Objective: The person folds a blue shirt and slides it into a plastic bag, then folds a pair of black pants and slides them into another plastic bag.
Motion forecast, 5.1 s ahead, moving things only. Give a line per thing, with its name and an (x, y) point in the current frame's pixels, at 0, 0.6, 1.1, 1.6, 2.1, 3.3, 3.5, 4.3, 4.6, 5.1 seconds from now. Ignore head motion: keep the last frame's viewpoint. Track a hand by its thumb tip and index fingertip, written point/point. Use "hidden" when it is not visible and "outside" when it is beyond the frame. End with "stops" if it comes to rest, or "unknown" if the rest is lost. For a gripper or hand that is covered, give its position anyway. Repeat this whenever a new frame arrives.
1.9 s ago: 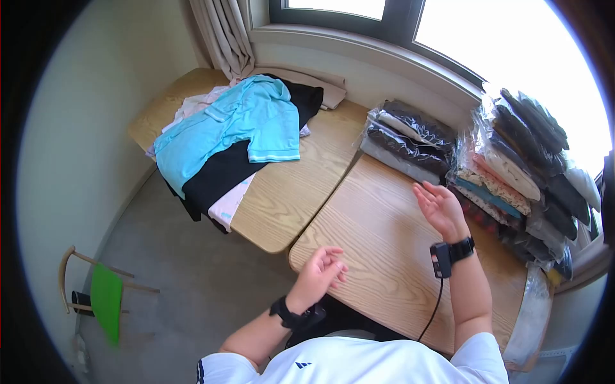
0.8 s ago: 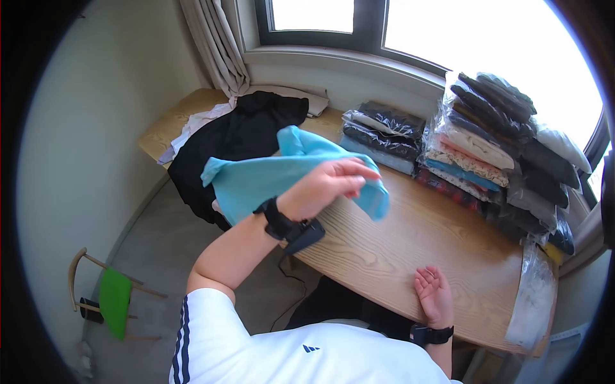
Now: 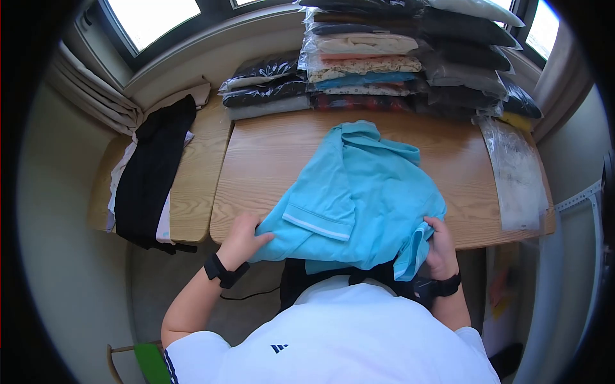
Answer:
light blue polo shirt: (357, 200) (352, 188) (330, 184) (319, 188) (325, 183) (353, 183) (352, 189) (335, 191) (343, 198) (357, 196)
left hand: (270, 240)/(259, 223) (297, 112)/(297, 98) (245, 195)/(248, 182) (248, 240)/(248, 224) (237, 221)/(241, 209) (225, 168)/(227, 150) (219, 202)/(222, 188) (231, 236)/(226, 242) (220, 245)/(217, 249) (232, 248)/(237, 245)
right hand: (426, 217)/(417, 207) (443, 248)/(443, 235) (394, 205)/(378, 177) (367, 147)/(368, 148) (383, 128)/(378, 126) (449, 197)/(454, 189) (471, 185)/(467, 191) (442, 247)/(433, 246) (449, 250)/(454, 254) (464, 218)/(467, 206)

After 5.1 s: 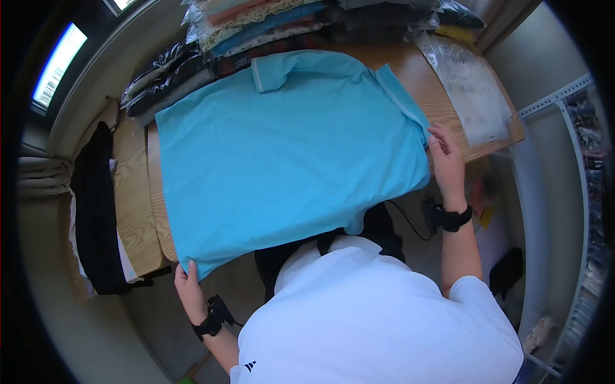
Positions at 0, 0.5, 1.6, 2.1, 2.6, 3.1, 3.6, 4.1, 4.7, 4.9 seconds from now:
light blue polo shirt: (293, 154) (290, 157) (263, 155) (267, 150) (293, 152) (299, 153) (327, 143) (342, 139) (328, 139) (313, 141)
left hand: (189, 261)/(194, 255) (185, 263)/(191, 257) (146, 243)/(158, 228) (158, 220)/(167, 209) (178, 241)/(171, 230) (175, 237)/(163, 226) (339, 103)/(337, 77) (352, 115)/(341, 101) (301, 89)/(294, 71) (200, 158)/(196, 133)
right hand: (424, 144)/(423, 129) (377, 208)/(380, 179) (427, 144)/(417, 143) (403, 128)/(389, 122) (442, 154)/(437, 151) (416, 163)/(423, 159) (439, 156)/(425, 156) (440, 156)/(434, 141) (425, 163)/(430, 162) (424, 161)/(431, 163)

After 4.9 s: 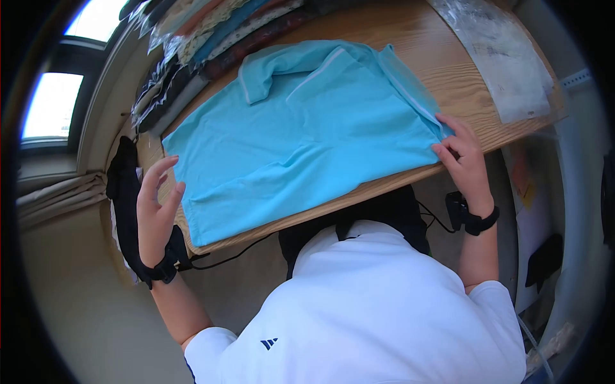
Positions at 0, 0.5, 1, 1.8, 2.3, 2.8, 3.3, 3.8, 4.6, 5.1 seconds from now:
light blue polo shirt: (303, 134) (297, 144) (292, 142) (316, 135) (318, 131) (318, 132) (306, 125) (309, 131) stops
left hand: (180, 183)/(174, 160) (205, 260)/(199, 223) (186, 204)/(183, 199) (165, 153)/(163, 125) (340, 78)/(358, 59) (298, 122)/(310, 111) (296, 189)/(303, 183) (292, 197)/(300, 195) (294, 120)/(291, 127) (299, 117)/(292, 131)
right hand: (435, 149)/(446, 151) (444, 142)/(453, 151) (444, 142)/(455, 155) (469, 141)/(467, 140) (450, 156)/(447, 142) (451, 155)/(455, 137) (448, 155)/(452, 151) stops

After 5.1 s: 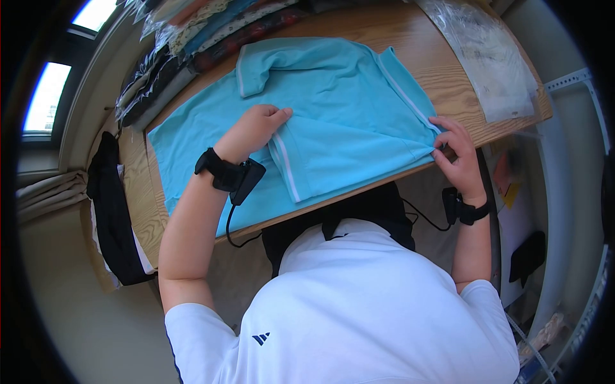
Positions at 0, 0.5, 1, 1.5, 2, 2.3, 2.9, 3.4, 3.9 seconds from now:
light blue polo shirt: (298, 127) (300, 124) (296, 131) (296, 131) (273, 134) (273, 135) (279, 155) (306, 137) (281, 142)
left hand: (291, 111)/(282, 126) (299, 166)/(306, 128) (299, 188)/(308, 140) (141, 172)/(132, 140) (163, 137)/(163, 122) (164, 141)/(165, 130) (164, 198)/(164, 191) (221, 180)/(204, 115) (319, 103)/(320, 83)
right hand: (436, 152)/(442, 146) (437, 153)/(441, 145) (398, 143)/(404, 115) (432, 87)/(428, 71) (285, 59)/(284, 30) (286, 42)/(284, 35) (372, 117)/(358, 112) (355, 70)/(347, 72) (390, 60)/(371, 36)

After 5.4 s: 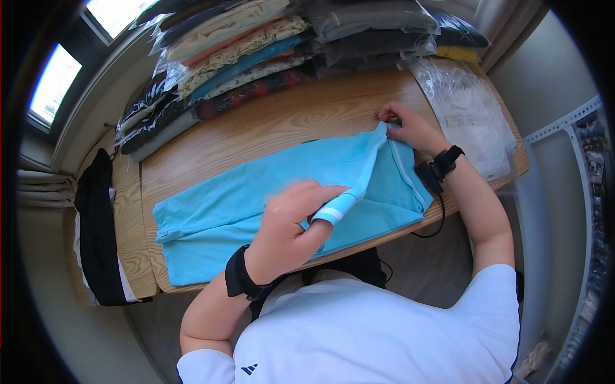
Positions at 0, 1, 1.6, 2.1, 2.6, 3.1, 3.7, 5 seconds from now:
light blue polo shirt: (288, 187) (294, 194) (299, 195) (297, 200) (298, 197) (288, 200) (288, 200) (283, 204)
left hand: (325, 217)/(344, 194) (349, 240)/(373, 215) (281, 175)/(284, 173) (277, 177)/(278, 177) (293, 209)/(267, 174) (296, 246)/(300, 224) (162, 246)/(156, 227) (169, 225)/(168, 239)
right hand: (386, 132)/(383, 124) (400, 135)/(385, 128) (391, 130)/(386, 129) (385, 124)/(386, 131) (390, 137)/(388, 124) (387, 160)/(362, 140) (296, 244)/(274, 216) unknown

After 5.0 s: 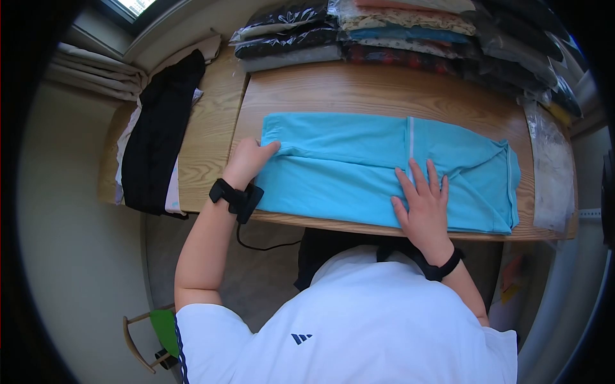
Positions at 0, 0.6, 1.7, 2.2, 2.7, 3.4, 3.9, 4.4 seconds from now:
light blue polo shirt: (386, 173) (382, 173) (420, 170) (421, 170) (419, 171) (442, 170) (434, 172) (431, 169)
left hand: (277, 143)/(263, 158) (259, 154)/(269, 163) (383, 119)/(362, 103) (346, 163)/(336, 150) (377, 157)/(376, 157) (487, 201)/(499, 170) (463, 215)/(478, 182) (454, 223)/(476, 186)

